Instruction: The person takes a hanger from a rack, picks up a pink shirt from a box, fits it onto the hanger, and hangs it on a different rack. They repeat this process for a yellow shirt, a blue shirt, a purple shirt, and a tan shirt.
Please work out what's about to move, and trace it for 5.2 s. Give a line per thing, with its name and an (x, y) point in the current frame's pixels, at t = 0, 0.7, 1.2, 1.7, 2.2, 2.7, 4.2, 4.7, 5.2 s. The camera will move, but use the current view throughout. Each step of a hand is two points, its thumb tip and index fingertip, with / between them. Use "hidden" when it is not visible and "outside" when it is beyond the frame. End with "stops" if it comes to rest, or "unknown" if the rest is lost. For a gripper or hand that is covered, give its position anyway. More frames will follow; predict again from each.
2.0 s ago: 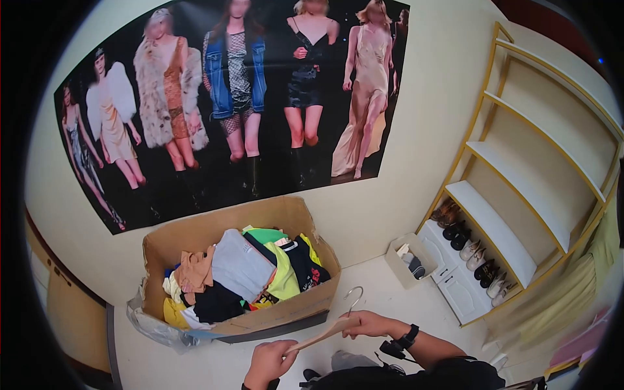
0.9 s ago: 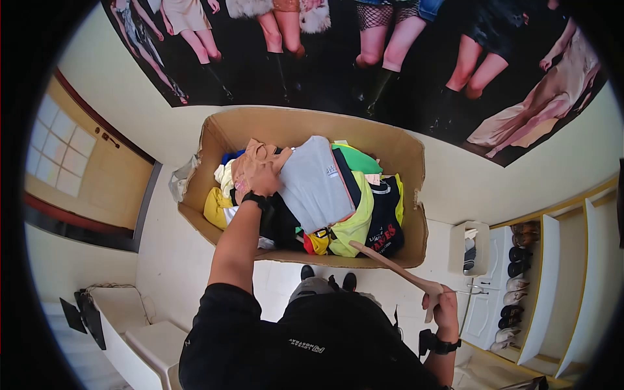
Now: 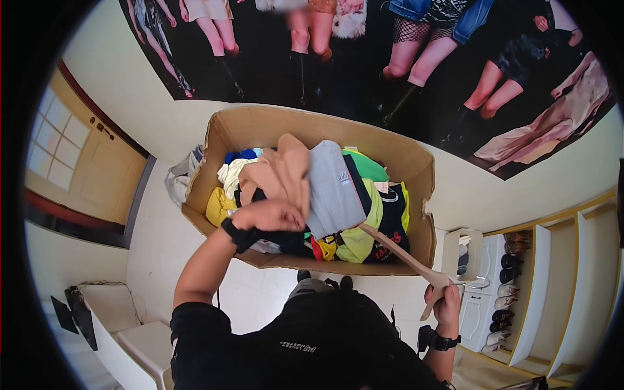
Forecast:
wooden hanger: (436, 279) (442, 289) (440, 279) (463, 253) (478, 205) (383, 240) outside outside outside
tan shirt: (278, 175) (303, 213) (306, 213) (309, 215) (311, 200) (274, 278) outside outside outside
left hand: (291, 223)/(295, 218) (331, 192)/(334, 188) (302, 201)/(310, 193) (299, 210)/(301, 205) (287, 159)/(290, 152) (151, 249)/(147, 244) unknown
right hand: (452, 288)/(430, 279) (455, 297)/(435, 289) (456, 285)/(435, 278) (477, 263)/(462, 243) (496, 231)/(488, 169) (415, 254)/(377, 202) outside outside outside

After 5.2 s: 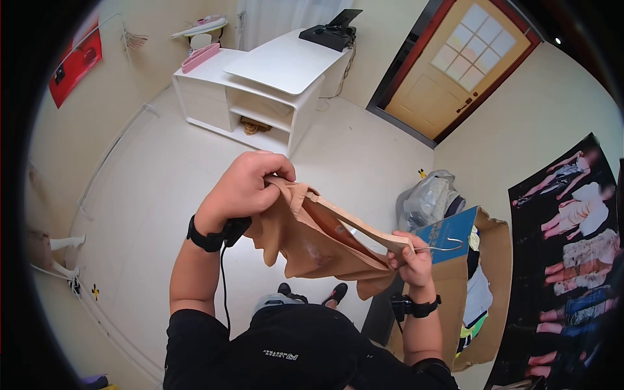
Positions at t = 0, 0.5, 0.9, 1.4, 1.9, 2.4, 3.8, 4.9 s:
wooden hanger: (395, 242) (391, 245) (377, 259) (374, 256) (372, 256) (350, 251) (311, 216) (319, 233)
tan shirt: (307, 249) (317, 246) (318, 249) (339, 260) (333, 257) (340, 259) (330, 235) (324, 246)
left hand: (271, 183)/(288, 179) (294, 200)/(309, 191) (293, 217)/(296, 203) (319, 240)/(325, 228) (277, 222)/(278, 216) (312, 243)/(312, 239) (274, 225)/(271, 222) (291, 245)/(286, 244)
right hand: (404, 249)/(392, 233) (399, 252)/(386, 235) (377, 268)/(373, 249) (374, 263)/(369, 247) (374, 263)/(368, 248) (373, 261)/(369, 238) (364, 229)/(375, 229) (353, 230)/(365, 232)

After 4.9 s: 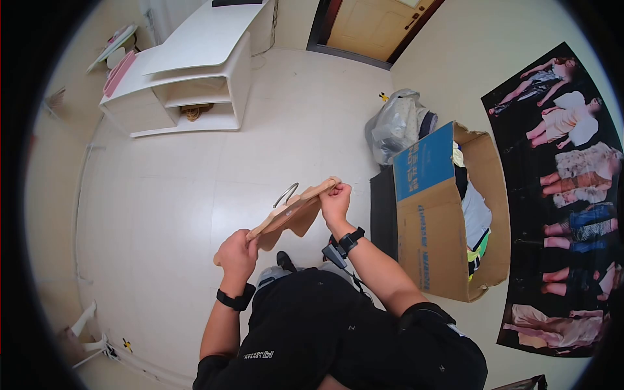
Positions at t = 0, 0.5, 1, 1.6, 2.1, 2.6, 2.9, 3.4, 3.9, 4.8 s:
wooden hanger: (283, 208) (276, 208) (292, 219) (276, 212) (236, 177) (224, 132) (220, 96) (194, 59) (133, 95) (63, 218)
tan shirt: (293, 219) (287, 222) (296, 236) (282, 228) (262, 214) (250, 183) (248, 146) (226, 104) (160, 140) (78, 229)
left hand: (256, 235)/(250, 236) (249, 241)/(243, 242) (258, 244)/(252, 245) (247, 241)/(241, 242) (209, 221)/(206, 217) (184, 185)/(182, 176) (176, 151)/(174, 145) (158, 127)/(157, 120) (107, 197)/(103, 191) (76, 270)/(74, 264)
right hand: (320, 189)/(334, 186) (324, 203)/(328, 192) (335, 192)/(338, 194) (338, 193)/(337, 186) (315, 177)/(318, 169) (304, 135)/(307, 126) (306, 97)/(296, 92) (253, 53)/(251, 38) (168, 71)/(168, 70) (70, 189)/(71, 190)

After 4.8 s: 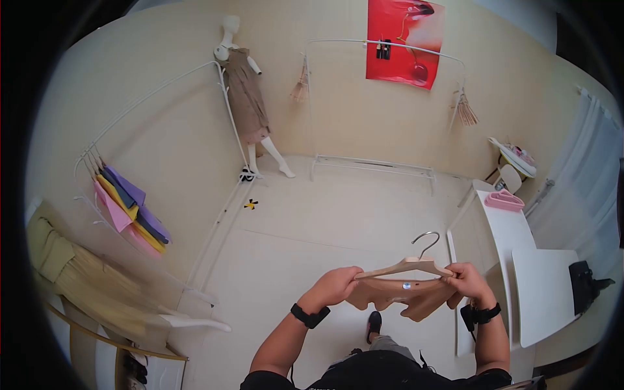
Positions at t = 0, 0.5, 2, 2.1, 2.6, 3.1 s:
wooden hanger: (416, 263) (358, 223) (203, 178) (196, 173) (133, 142) (107, 142)
tan shirt: (405, 296) (366, 258) (210, 184) (205, 179) (162, 149) (138, 162)
left hand: (357, 281)/(362, 274) (333, 251)/(327, 256) (208, 193)/(207, 200) (202, 187)/(201, 195) (144, 149)/(144, 158) (115, 149)/(114, 159)
right hand: (446, 278)/(444, 276) (385, 227)/(383, 227) (199, 164)/(194, 164) (191, 160)/(184, 160) (202, 155)/(200, 156) (222, 151)/(221, 151)

